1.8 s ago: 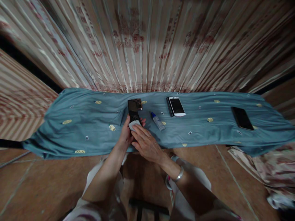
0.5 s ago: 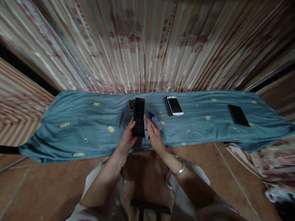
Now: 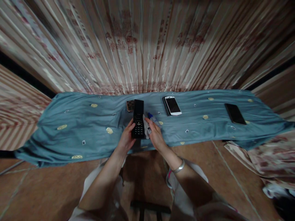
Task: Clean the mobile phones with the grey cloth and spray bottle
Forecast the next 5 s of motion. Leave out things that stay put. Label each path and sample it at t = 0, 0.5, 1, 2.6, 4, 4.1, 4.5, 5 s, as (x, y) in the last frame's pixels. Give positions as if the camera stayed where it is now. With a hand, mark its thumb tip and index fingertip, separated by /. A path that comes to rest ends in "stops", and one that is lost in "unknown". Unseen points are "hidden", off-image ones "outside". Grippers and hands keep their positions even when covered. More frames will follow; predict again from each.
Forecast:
black flip phone: (138, 118) (143, 121) (143, 119) hidden (150, 124) (150, 124) (146, 126) (142, 132)
grey cloth: (146, 127) (151, 127) (150, 127) (143, 138) (159, 126) (158, 126) hidden hidden
left hand: (137, 123)/(137, 116) (140, 126)/(140, 119) (149, 133)/(142, 120) unknown
right hand: (149, 120)/(143, 118) (152, 117)/(148, 117) (152, 117)/(148, 117) (146, 122)/(132, 126) (156, 115)/(158, 121) (155, 115)/(156, 120) (151, 122)/(149, 123) (148, 130)/(142, 126)

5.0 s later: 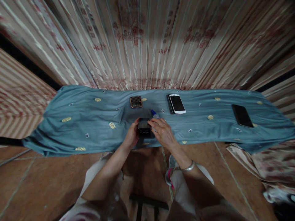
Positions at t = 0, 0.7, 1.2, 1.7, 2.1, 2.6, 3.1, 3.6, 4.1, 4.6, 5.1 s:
black flip phone: (144, 128) (142, 127) (147, 128) (143, 123) (139, 122) (144, 127) (143, 125) (138, 124) (137, 127) (137, 125) (138, 123)
grey cloth: hidden (156, 119) (144, 119) (149, 120) (145, 122) (142, 115) (148, 119) (143, 114) (138, 115) (142, 114) (144, 114)
left hand: (139, 122)/(142, 118) (141, 125)/(141, 117) (154, 136)/(148, 124) (150, 128)/(142, 115) (146, 124)/(140, 116) (149, 129)/(143, 118) (144, 124)/(141, 120) (136, 120)/(141, 120) stops
right hand: (151, 127)/(144, 122) (158, 118)/(154, 114) (151, 119)/(145, 120) (153, 118)/(146, 115) (150, 120)/(141, 117) (150, 119)/(143, 114) (144, 119)/(142, 115) (140, 125)/(139, 113) (135, 131)/(133, 117) (139, 126)/(138, 115) (141, 125)/(140, 115)

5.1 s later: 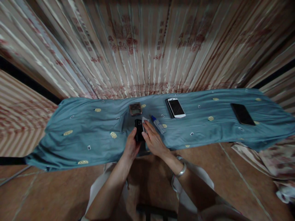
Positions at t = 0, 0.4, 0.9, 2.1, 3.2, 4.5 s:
black flip phone: (139, 131) (140, 132) (146, 134) (145, 133) (145, 132) (142, 129)
left hand: (137, 127)/(140, 126) (141, 128)/(143, 127) (146, 130)/(147, 131) (142, 127)/(145, 128) (146, 128)/(146, 128) (141, 128)/(142, 126)
right hand: (142, 133)/(141, 123) (141, 136)/(139, 122) (151, 126)/(144, 121) (149, 128)/(144, 125) (148, 130)/(142, 122) (145, 138)/(137, 130)

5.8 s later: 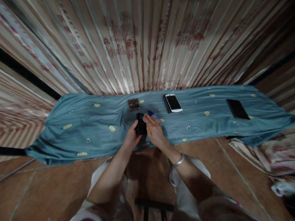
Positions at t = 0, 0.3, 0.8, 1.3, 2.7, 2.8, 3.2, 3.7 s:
black flip phone: (141, 125) (135, 120) (128, 122) (128, 122) (141, 127) (141, 128) (146, 129) (145, 122)
grey cloth: (145, 117) (135, 125) (134, 123) (136, 124) (147, 116) (144, 120) (147, 117) (150, 118)
left hand: (138, 120)/(141, 119) (133, 119)/(136, 118) (125, 120)/(132, 114) (122, 119)/(131, 114) (135, 116)/(141, 117) (134, 115)/(142, 117) (140, 113)/(149, 117) (137, 110)/(145, 113)
right hand: (147, 124)/(142, 116) (139, 133)/(131, 125) (141, 133)/(130, 128) (143, 128)/(134, 124) (148, 126)/(140, 122) (146, 130)/(138, 128) (151, 126)/(142, 123) (154, 128)/(144, 123)

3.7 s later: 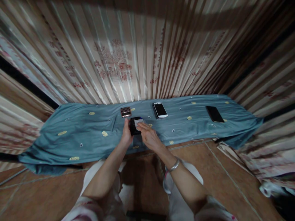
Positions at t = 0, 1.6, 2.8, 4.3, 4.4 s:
black flip phone: (135, 126) (132, 124) (158, 106) (146, 108) (146, 108)
grey cloth: (138, 123) (140, 138) hidden hidden hidden
left hand: (127, 116)/(135, 119) (131, 122)/(133, 120) stops
right hand: (142, 131)/(134, 128) (133, 128)/(135, 131) (157, 108)/(163, 105) (146, 112)/(150, 108) (146, 113)/(149, 109)

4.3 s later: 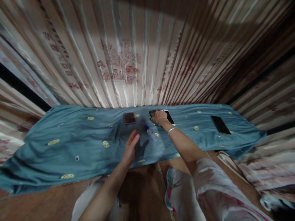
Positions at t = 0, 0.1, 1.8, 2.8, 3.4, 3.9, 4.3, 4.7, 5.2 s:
clear spray bottle with blue cap: (151, 133) (151, 133) hidden (150, 133) (146, 137) (134, 137) (135, 138) (136, 138) (140, 140)
left hand: (139, 134)/(138, 131) (139, 134)/(138, 131) (127, 133)/(127, 132) (123, 133)/(120, 134) (127, 134)/(125, 135) (128, 135)/(127, 132) (128, 135)/(127, 131) (128, 135)/(127, 131) (127, 134)/(125, 131)

